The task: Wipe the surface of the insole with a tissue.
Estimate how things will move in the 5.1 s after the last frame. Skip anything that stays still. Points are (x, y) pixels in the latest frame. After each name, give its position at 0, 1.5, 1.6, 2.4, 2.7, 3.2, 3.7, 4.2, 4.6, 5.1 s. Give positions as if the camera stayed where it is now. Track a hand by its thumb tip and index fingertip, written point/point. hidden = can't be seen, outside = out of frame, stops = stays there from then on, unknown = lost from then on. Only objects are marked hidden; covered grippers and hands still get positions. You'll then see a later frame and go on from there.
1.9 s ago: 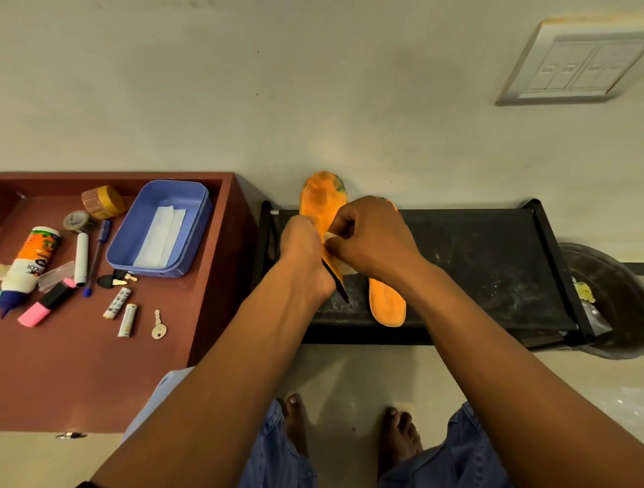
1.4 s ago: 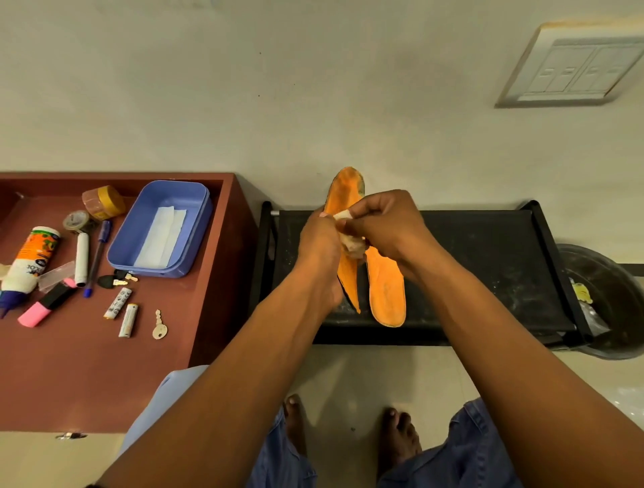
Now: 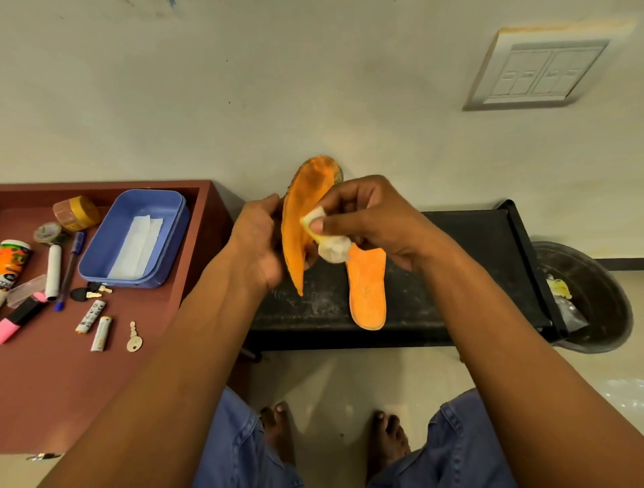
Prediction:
orange insole with dark underside: (302, 213) (323, 243) (328, 248) (326, 249) (323, 247) (322, 248) (327, 253) (326, 249) (332, 254) (332, 252)
crumpled white tissue: (328, 239) (358, 197) (357, 195) (337, 186) (335, 189) (334, 193) (329, 195) (337, 191) (349, 199) (349, 202)
left hand: (282, 197)/(317, 204) (303, 166)/(341, 195) (314, 172)/(352, 196) (308, 173)/(351, 194) (303, 169)/(347, 194) (308, 172)/(345, 191) (308, 177)/(355, 190) (311, 174)/(361, 197) (323, 178)/(360, 212) (321, 179)/(359, 212)
right hand: (318, 228)/(318, 219) (357, 182)/(358, 176) (356, 178)/(358, 171) (333, 181)/(341, 166) (341, 171)/(344, 161) (336, 182)/(346, 172) (333, 191)/(335, 175) (339, 184)/(344, 169) (350, 179)/(351, 170) (351, 180)/(349, 177)

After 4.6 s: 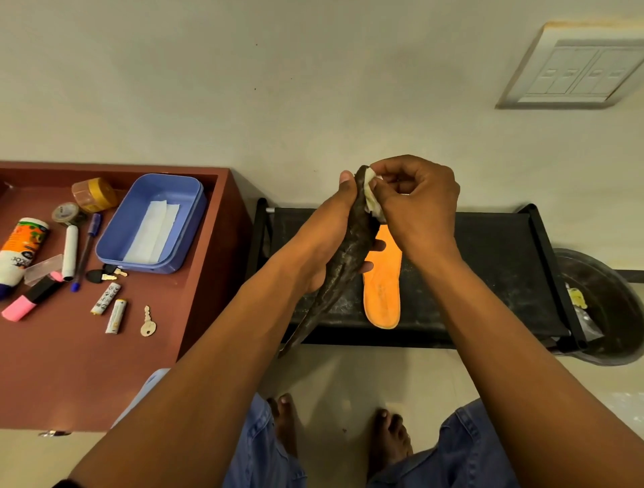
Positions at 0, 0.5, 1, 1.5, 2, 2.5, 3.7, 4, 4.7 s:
orange insole with dark underside: (351, 250) (351, 247) (324, 252) (346, 244) (348, 250) (351, 249) (331, 224) (317, 197) (310, 200)
crumpled white tissue: (371, 194) (371, 198) (323, 220) (363, 195) (359, 195) (364, 200) (341, 216) (317, 232) (320, 240)
left hand: (347, 171)/(381, 208) (346, 172)/(381, 208) (304, 160)/(349, 198) (337, 166)/(377, 198) (335, 169)/(376, 201) (343, 169)/(380, 198) (293, 150)/(355, 176) (270, 146)/(339, 160) (257, 145)/(320, 146)
right hand: (374, 174)/(375, 164) (374, 175)/(373, 172) (323, 202)/(318, 199) (365, 178)/(368, 170) (363, 182)/(361, 170) (373, 181)/(368, 171) (345, 200)/(342, 191) (318, 215)/(311, 205) (318, 219)/(313, 212)

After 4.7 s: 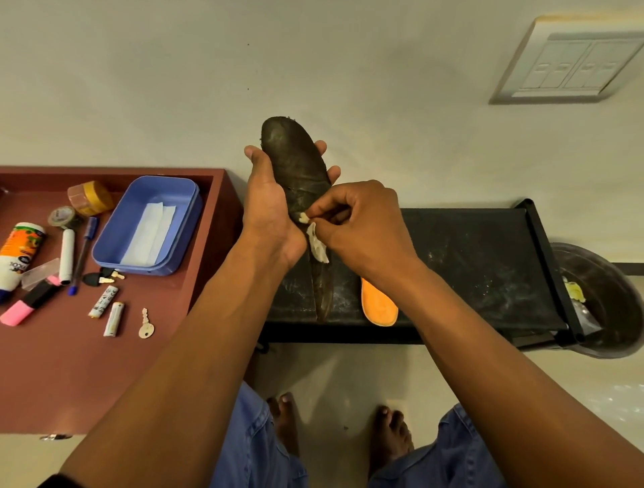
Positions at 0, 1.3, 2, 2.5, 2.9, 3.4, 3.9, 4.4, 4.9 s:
orange insole with dark underside: (306, 199) (315, 202) (317, 204) (327, 212) (324, 212) (313, 202) (300, 204) (323, 194) (303, 187)
crumpled white tissue: (316, 239) (326, 235) (329, 226) (338, 219) (324, 212) (329, 226) (324, 224) (342, 197) (313, 242)
left hand: (251, 145)/(314, 145) (275, 146)/(339, 160) (275, 146)/(339, 161) (291, 150)/(348, 165) (286, 147)/(344, 169) (263, 142)/(329, 152) (238, 150)/(298, 147) (303, 149)/(355, 170) (276, 153)/(335, 168)
right hand: (314, 218)/(308, 211) (323, 216)/(320, 210) (331, 206)/(325, 200) (341, 202)/(336, 195) (328, 195)/(323, 186) (329, 210)/(325, 201) (320, 205)/(318, 199) (343, 194)/(338, 183) (312, 222)/(307, 213)

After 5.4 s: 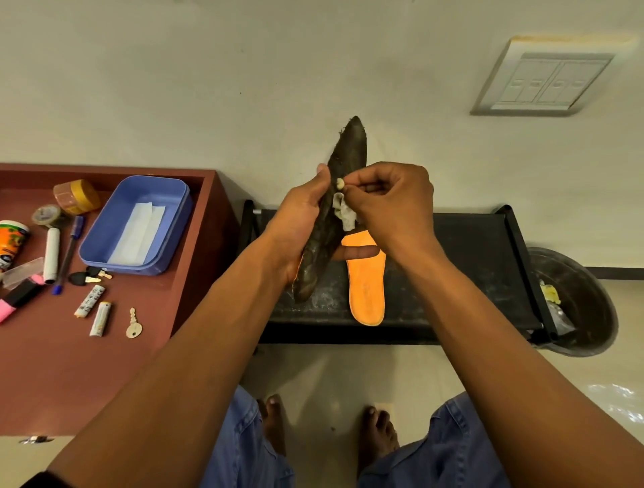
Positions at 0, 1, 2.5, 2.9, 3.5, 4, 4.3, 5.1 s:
orange insole with dark underside: (328, 209) (322, 189) (304, 193) (313, 196) (312, 212) (316, 203) (338, 214) (329, 204)
crumpled white tissue: (343, 208) (323, 211) (310, 265) (315, 251) (337, 278) (323, 271) (352, 225) (332, 249)
left hand: (322, 165)/(367, 187) (308, 162)/(354, 180) (295, 178)/(355, 190) (305, 184)/(352, 196) (314, 188)/(359, 202) (309, 192)/(350, 203) (331, 193)/(382, 203) (320, 189)/(372, 203)
right hand: (348, 188)/(343, 182) (325, 192)/(323, 188) (298, 242)/(295, 235) (309, 231)/(302, 224) (323, 257)/(317, 250) (312, 246)/(304, 242) (355, 204)/(348, 204) (327, 226)/(324, 218)

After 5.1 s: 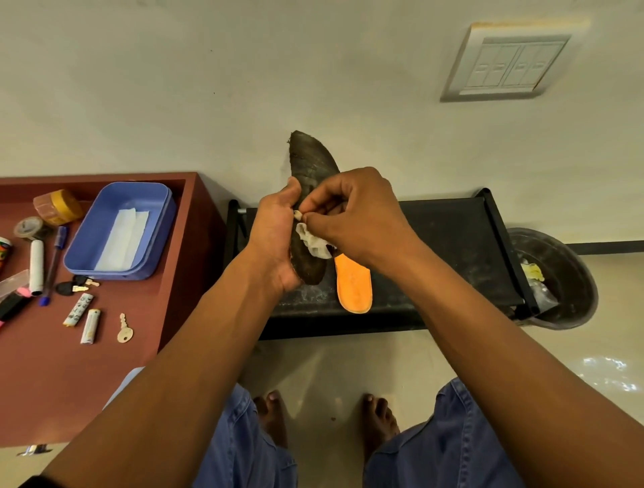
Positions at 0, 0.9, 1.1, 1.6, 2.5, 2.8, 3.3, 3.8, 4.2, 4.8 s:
orange insole with dark underside: (307, 196) (304, 192) (307, 193) (302, 194) (306, 236) (327, 238) (332, 242) (338, 240) (350, 239) (350, 237)
crumpled white tissue: (312, 239) (301, 256) (309, 233) (307, 258) (321, 234) (340, 203) (343, 193) (348, 191) (369, 182) (370, 179)
left hand: (297, 182)/(348, 193) (291, 182)/(333, 189) (295, 181)/(344, 190) (294, 183)/(340, 193) (272, 158)/(334, 184) (299, 164)/(362, 184) (316, 166)/(369, 189) (331, 174)/(365, 199) (343, 179)/(380, 200) (341, 175)/(386, 201)
right hand: (306, 217)/(302, 210) (294, 236)/(288, 230) (307, 213)/(298, 209) (298, 237)/(291, 231) (315, 216)/(313, 212) (342, 182)/(338, 182) (345, 170)/(342, 166) (349, 169)/(341, 161) (378, 160)/(368, 153) (384, 166)/(372, 155)

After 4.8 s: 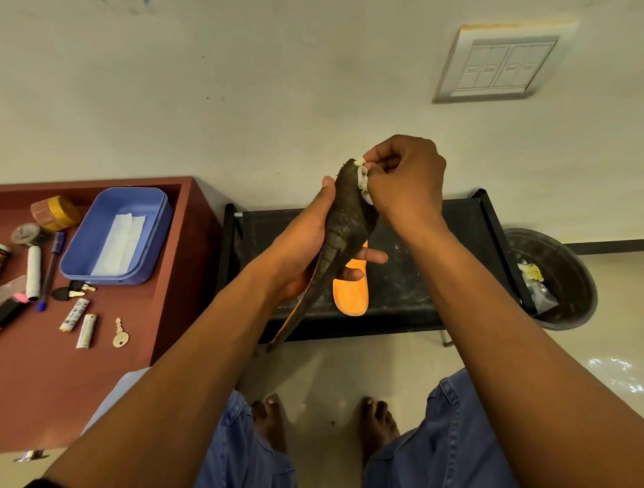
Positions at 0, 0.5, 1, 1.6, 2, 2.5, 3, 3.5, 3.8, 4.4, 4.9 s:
orange insole with dark underside: (341, 239) (289, 239) (281, 256) (286, 264) (280, 255) (280, 255) (280, 255) (280, 255) (280, 255) (280, 255) hidden
orange insole: (353, 268) (353, 268) (353, 268) (353, 268) (353, 268) (353, 268) (374, 236) (380, 240) (382, 235) hidden (339, 204)
crumpled white tissue: (363, 181) (364, 176) (347, 196) (340, 211) (352, 209) (343, 208) (347, 202) (350, 200) (357, 200) (347, 191) (327, 193)
left hand: (333, 178)/(378, 203) (271, 179)/(315, 207) (266, 236)/(275, 222) (269, 229)/(261, 211) (344, 251)/(319, 241) (358, 265)/(312, 227) (351, 244)/(333, 242) (350, 252)/(340, 248) (343, 226)/(342, 238) (308, 202)/(313, 214) (271, 162)/(311, 183)
right hand: (376, 168)/(364, 158) (372, 164)/(367, 152) (355, 187)/(346, 177) (346, 195)/(340, 191) (360, 194)/(355, 189) (352, 193)/(346, 190) (356, 189)/(348, 184) (361, 187)/(353, 180) (365, 186)/(359, 180) (353, 179)/(347, 171) (331, 182)/(322, 174)

